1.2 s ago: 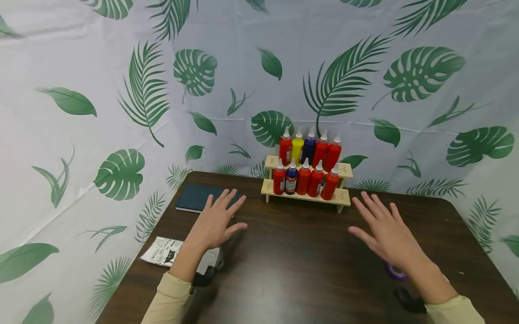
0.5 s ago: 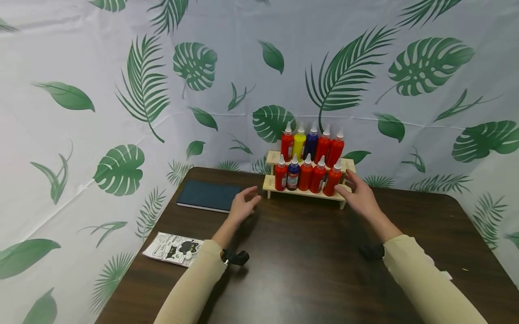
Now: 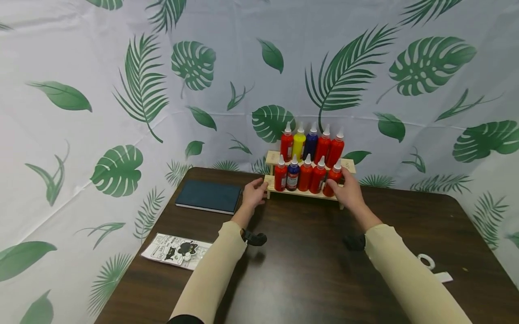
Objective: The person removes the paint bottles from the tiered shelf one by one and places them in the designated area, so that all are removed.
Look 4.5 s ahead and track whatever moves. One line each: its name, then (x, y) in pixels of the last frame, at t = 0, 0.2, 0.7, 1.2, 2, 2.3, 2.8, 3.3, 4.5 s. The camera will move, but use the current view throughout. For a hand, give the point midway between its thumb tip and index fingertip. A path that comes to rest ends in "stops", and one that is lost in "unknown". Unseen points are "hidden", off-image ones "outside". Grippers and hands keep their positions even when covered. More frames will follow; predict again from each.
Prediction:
red paint bottle: (332, 180) (332, 180) (337, 182) (360, 204) (362, 219) stops
right hand: (334, 172) (335, 172) (339, 175) (363, 198) (363, 213) (363, 212) (369, 196) (338, 174) (326, 172)

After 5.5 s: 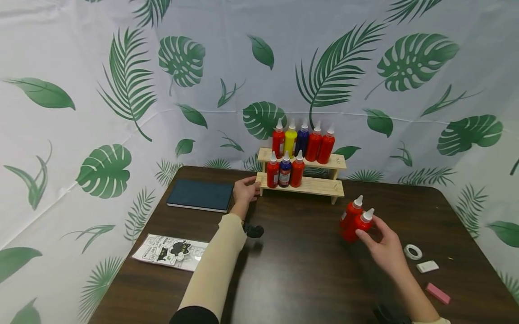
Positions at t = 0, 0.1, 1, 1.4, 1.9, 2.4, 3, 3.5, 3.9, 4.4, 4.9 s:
red paint bottle: (297, 171) (297, 171) (297, 171) (297, 171) (297, 171) (296, 170) (301, 174) (317, 205) (343, 243) (365, 255) (366, 251)
right hand: (362, 221) (365, 224) (364, 224) (373, 204) (315, 169) (301, 164) (304, 168) (322, 198) (349, 236) (372, 249) (372, 245)

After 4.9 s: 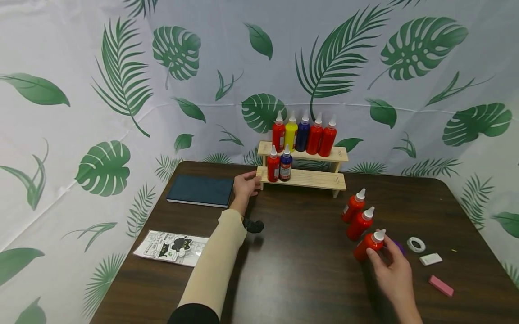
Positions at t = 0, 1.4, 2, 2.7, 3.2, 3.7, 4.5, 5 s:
blue paint bottle: (285, 165) (285, 165) (286, 165) (309, 185) (343, 244) (369, 266) (376, 266) (372, 261)
right hand: (375, 240) (294, 164) (288, 158) (313, 181) (347, 240) (376, 262) (381, 262) (383, 253)

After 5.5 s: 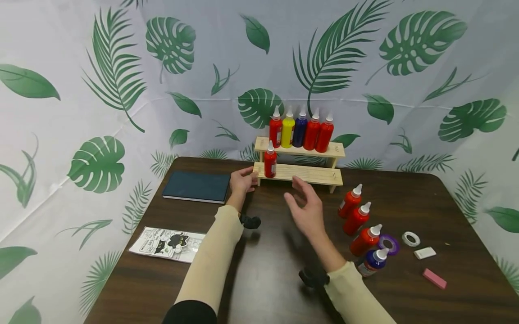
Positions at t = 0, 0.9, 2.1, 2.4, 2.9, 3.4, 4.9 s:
red paint bottle: (270, 161) (270, 163) (328, 201) stops
red paint bottle: (324, 135) (324, 135) (324, 135) (324, 135) (324, 135) (324, 135) (338, 157)
right hand: (292, 185) (273, 156) (333, 194) (333, 194) (339, 167) (336, 129) (342, 152)

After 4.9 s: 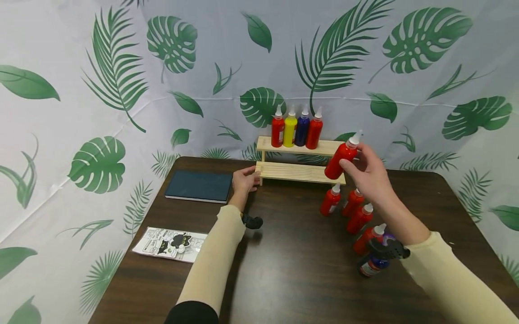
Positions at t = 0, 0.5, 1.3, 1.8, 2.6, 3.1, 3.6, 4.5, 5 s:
red paint bottle: (341, 157) (348, 208) (338, 218) stops
red paint bottle: (315, 131) (315, 131) (315, 131) (315, 131) (315, 131) (315, 131) (315, 133) (318, 157) (328, 218)
right hand: (345, 152) (349, 202) (342, 215) (341, 212) (330, 151) (324, 126) (321, 127) (325, 149) (335, 213)

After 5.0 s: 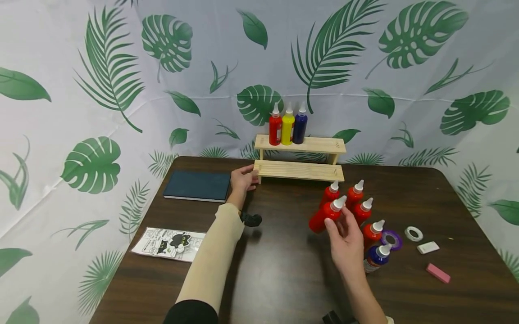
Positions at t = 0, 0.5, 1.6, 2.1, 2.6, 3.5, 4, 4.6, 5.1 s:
red paint bottle: (326, 215) (339, 232) stops
blue paint bottle: (299, 127) (299, 127) (299, 127) (299, 127) (299, 127) (301, 129) (304, 127) (341, 176) (350, 247)
right hand: (333, 211) (345, 227) (348, 224) (339, 178) (308, 126) (306, 116) (311, 113) (352, 163) (361, 238)

